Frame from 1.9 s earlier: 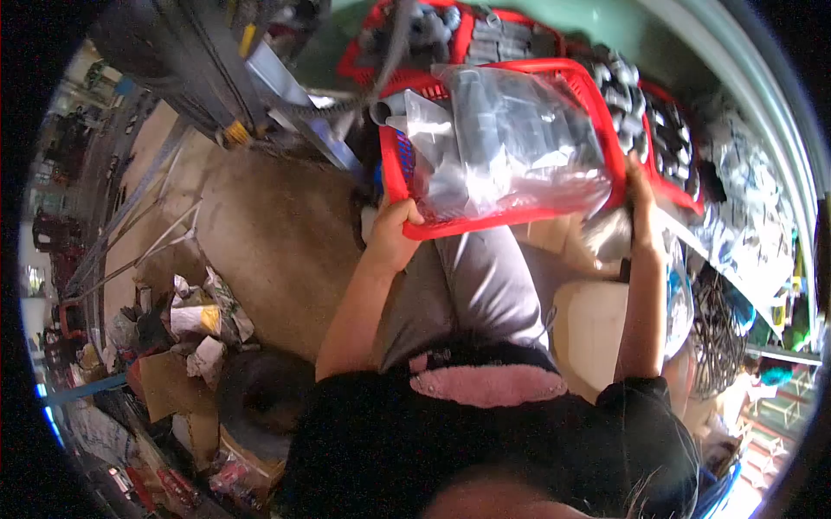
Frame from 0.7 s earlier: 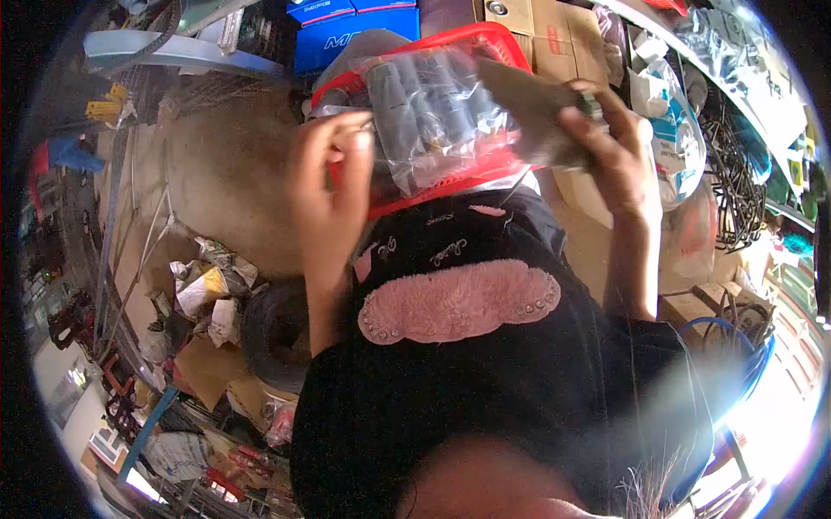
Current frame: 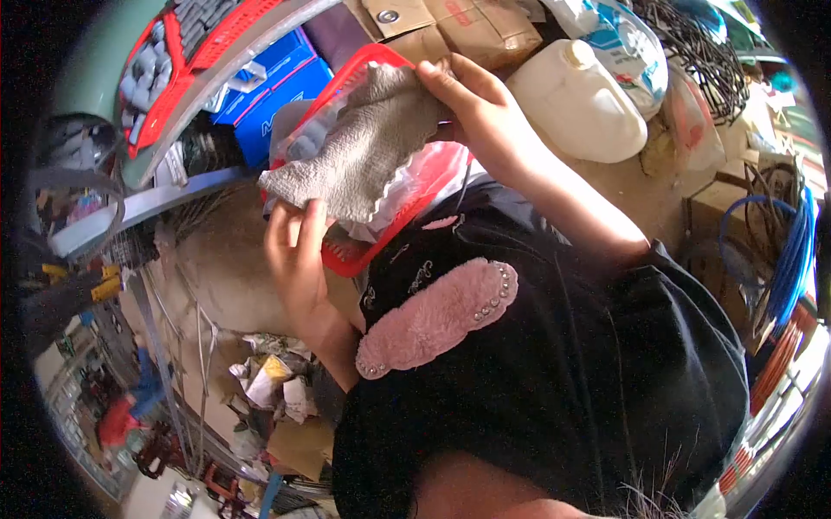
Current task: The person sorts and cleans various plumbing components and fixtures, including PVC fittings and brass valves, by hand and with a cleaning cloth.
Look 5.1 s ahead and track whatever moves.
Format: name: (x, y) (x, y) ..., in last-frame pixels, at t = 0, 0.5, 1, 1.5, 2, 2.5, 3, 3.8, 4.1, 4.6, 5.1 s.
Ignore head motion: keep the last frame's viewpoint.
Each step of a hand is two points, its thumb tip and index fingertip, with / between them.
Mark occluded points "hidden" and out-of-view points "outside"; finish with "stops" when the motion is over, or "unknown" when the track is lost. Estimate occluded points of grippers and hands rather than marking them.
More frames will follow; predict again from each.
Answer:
green cleaning cloth: (357, 145) (418, 41) (370, 162) (360, 168) (328, 189) (332, 190) (389, 67) (247, 229) (231, 244) (339, 143) (363, 189)
large clear bag of gray fittings: (403, 175) (403, 175) (344, 126) (317, 155) (343, 159) (355, 148) (352, 154) (253, 201) (233, 242) (229, 286) (236, 292)
left hand: (311, 199)/(309, 184) (294, 195)/(282, 179) (310, 183)/(304, 168) (351, 159)/(274, 163) (280, 155)/(309, 149) (293, 131)/(325, 132) (296, 136)/(320, 125) (226, 242)/(231, 187) (224, 266)/(215, 213) (189, 311)/(195, 248) (188, 306)/(200, 243)
right hand: (419, 62)/(408, 75) (475, 30)/(422, 14) (365, 173)/(365, 113) (379, 140)/(374, 101) (331, 216)/(328, 130) (342, 225)/(317, 181) (453, 39)/(407, 30) (273, 286)/(218, 218) (238, 241)/(197, 171) (326, 152)/(308, 128) (365, 217)/(345, 184)

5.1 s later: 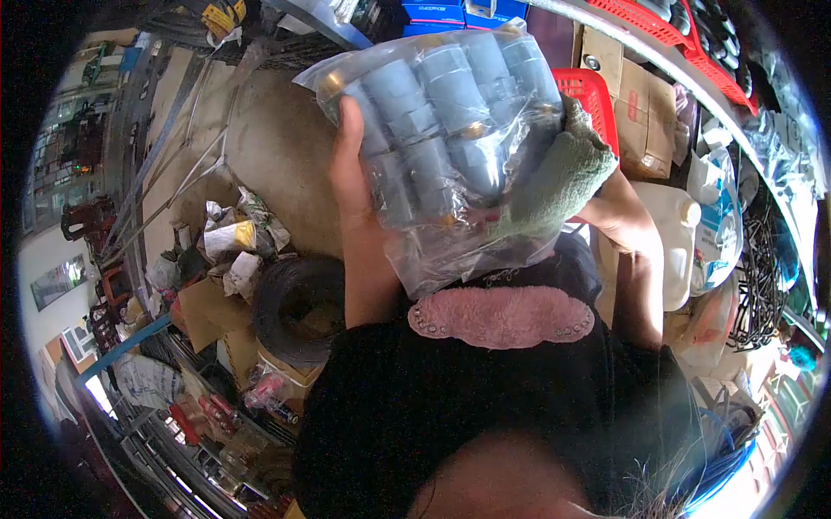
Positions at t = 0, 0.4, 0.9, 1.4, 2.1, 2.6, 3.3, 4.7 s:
green cleaning cloth: (561, 175) (464, 174) (509, 92) (496, 174) hidden hidden (435, 161) (366, 101)
large clear bag of gray fittings: (441, 143) (419, 126) (420, 160) (419, 124) (521, 135) (461, 171) (452, 129) (400, 178)
left hand: (334, 102)/(395, 70) (398, 114)/(397, 78) (391, 133)/(381, 85) (456, 171)/(387, 75) (352, 157)/(390, 106) (373, 152)/(405, 112) (373, 150)/(417, 112) (339, 126)/(377, 92)
right hand: (554, 196)/(541, 157) (469, 204)/(472, 142) (514, 126)/(505, 106) (521, 131)/(468, 120) (553, 91)/(508, 94) (565, 104)/(536, 110) (425, 259)/(390, 202) (399, 154)/(350, 107)

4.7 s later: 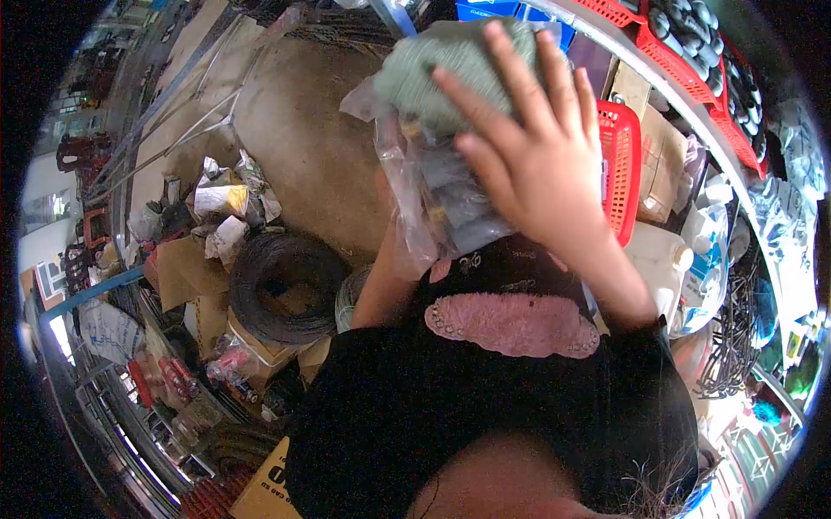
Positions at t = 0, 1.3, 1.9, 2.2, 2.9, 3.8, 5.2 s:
green cleaning cloth: (457, 75) (534, 175) hidden hidden hidden hidden (667, 191)
large clear bag of gray fittings: (454, 162) (404, 126) (604, 155) (626, 153) (623, 162) (590, 156) (572, 176)
small clear bag of gray fittings: hidden hidden (491, 151) (496, 161) (500, 178) (433, 139) (502, 147)
left hand: (411, 94)/(449, 74) (371, 72)/(403, 60) (486, 92)/(484, 92) (479, 150)/(451, 133) (459, 183)/(460, 164) (313, 114)/(324, 98) (428, 106)/(438, 99)
right hand: (471, 136)/(442, 75) (595, 132)/(536, 123) (645, 192)/(626, 174) (678, 197)/(671, 183) (668, 196)/(669, 189) (636, 156)/(633, 157) (689, 212)/(688, 197)

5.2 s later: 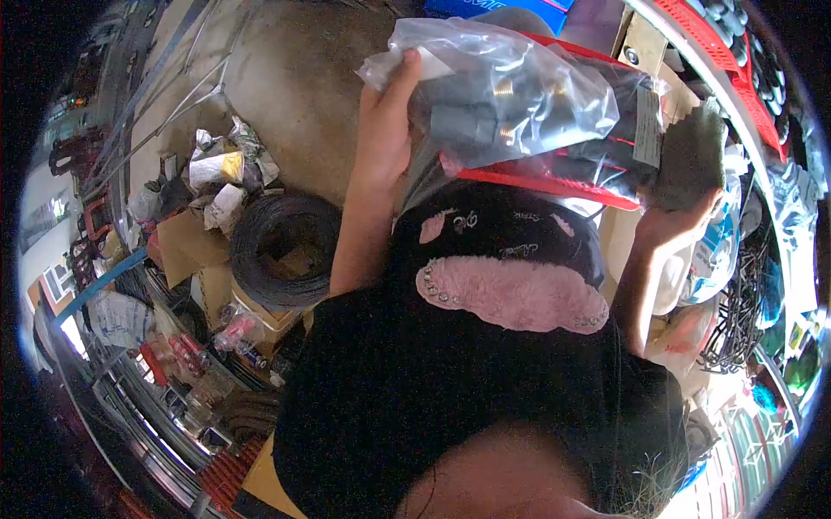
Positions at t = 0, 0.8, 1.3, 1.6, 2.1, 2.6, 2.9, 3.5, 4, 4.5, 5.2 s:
green cleaning cloth: (688, 158) (654, 69) (499, 76) (526, 53) (510, 80) (277, 99) (276, 100) (506, 98) (346, 62) (489, 95) (369, 17)
small clear bag of gray fittings: (500, 97) (481, 92) (444, 85) (457, 88) (432, 75) (448, 82) (463, 83) (516, 39) (510, 89) (520, 64) (509, 87)
left hand: (411, 54)/(425, 46) (409, 62)/(425, 59) (388, 66)/(421, 59) (392, 67)/(421, 62) (503, 115)/(473, 81) (217, 132)/(231, 103) (222, 130)/(239, 101) (505, 176)/(541, 142) (290, 111)/(304, 76) (467, 198)/(496, 189) outside
right hand: (712, 187)/(711, 169) (579, 110)/(591, 154) (441, 97)/(445, 46) (537, 74)/(556, 44) (528, 110)/(495, 79) (419, 139)/(455, 63) (438, 114)/(438, 86) (590, 78)/(543, 58) (564, 68)/(514, 50) (558, 75)/(513, 55) (552, 80)/(512, 59)

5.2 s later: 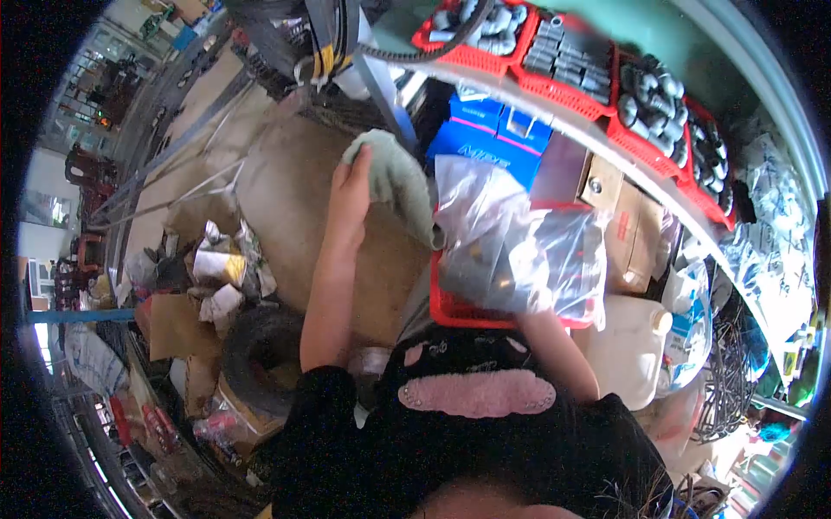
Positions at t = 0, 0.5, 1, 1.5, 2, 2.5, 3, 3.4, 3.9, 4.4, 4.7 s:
red plastic basket: (514, 266) (514, 266) (514, 266) (494, 264) (511, 260) stops
green cleaning cloth: (393, 179) (523, 69) (533, 102) stops
large clear bag of gray fittings: (565, 263) (565, 263) (565, 263) (565, 263) (565, 263) (548, 266) (538, 238) (579, 278) (597, 290) (600, 299) (601, 302)
small clear bag of gray fittings: (491, 240) (503, 235) (498, 232) (543, 254) (645, 262) (638, 274) (626, 275) (649, 290) (636, 326) (643, 310) (646, 320)
gray PVC fitting with brass end: hidden hidden hidden (456, 240) (456, 240) (456, 240) (456, 240) (456, 240) (456, 240) (475, 221) (469, 260)
left hand: (366, 147)/(377, 144) (513, 31)/(515, 31) (463, 138)/(469, 129) (446, 269)/(452, 224) (469, 261)/(481, 248) (514, 251)/(507, 243) (536, 205)/(537, 212) (588, 257)/(588, 250) (605, 311)/(602, 296) (486, 235)/(485, 197) (467, 277)/(474, 240)
right hand: (523, 231)/(494, 217) (534, 228)/(509, 213) (525, 223)/(499, 211) (549, 245)/(526, 241) (680, 263)/(672, 249) (663, 272)/(652, 252) (652, 256)/(636, 239) (667, 290)/(663, 284) (658, 302)/(631, 272) (658, 270)/(647, 257) (682, 282)/(674, 267)

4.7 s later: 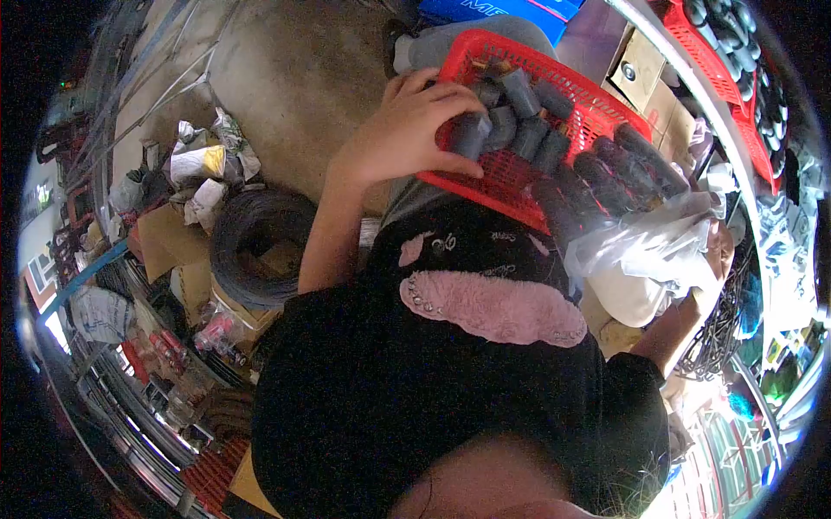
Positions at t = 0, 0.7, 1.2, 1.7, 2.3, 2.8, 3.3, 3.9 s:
red plastic basket: (539, 136) (537, 149) (540, 147) (539, 150) (571, 167) stops
large clear bag of gray fittings: (623, 208) (689, 216) (706, 195) (705, 182) (701, 214) (598, 66) (516, 52) (562, 65)
small clear bag of gray fittings: (678, 259) (730, 307) (730, 289) (745, 288) (742, 343) (752, 254) hidden (784, 95)
gray PVC fitting with brass end: (469, 136) (472, 168) stops
left hand: (466, 157)/(478, 108) (464, 117)/(457, 92) (490, 125)/(468, 86) (479, 101)/(461, 60) (637, 267)/(690, 195) (594, 157)/(589, 78) (498, 129)/(476, 61) (546, 138)/(527, 65)
right hand: (726, 234)/(719, 210) (758, 278)/(761, 256) (772, 299)/(778, 276) (778, 315)/(785, 295) (814, 277)/(807, 228) (812, 279)/(802, 234) unknown

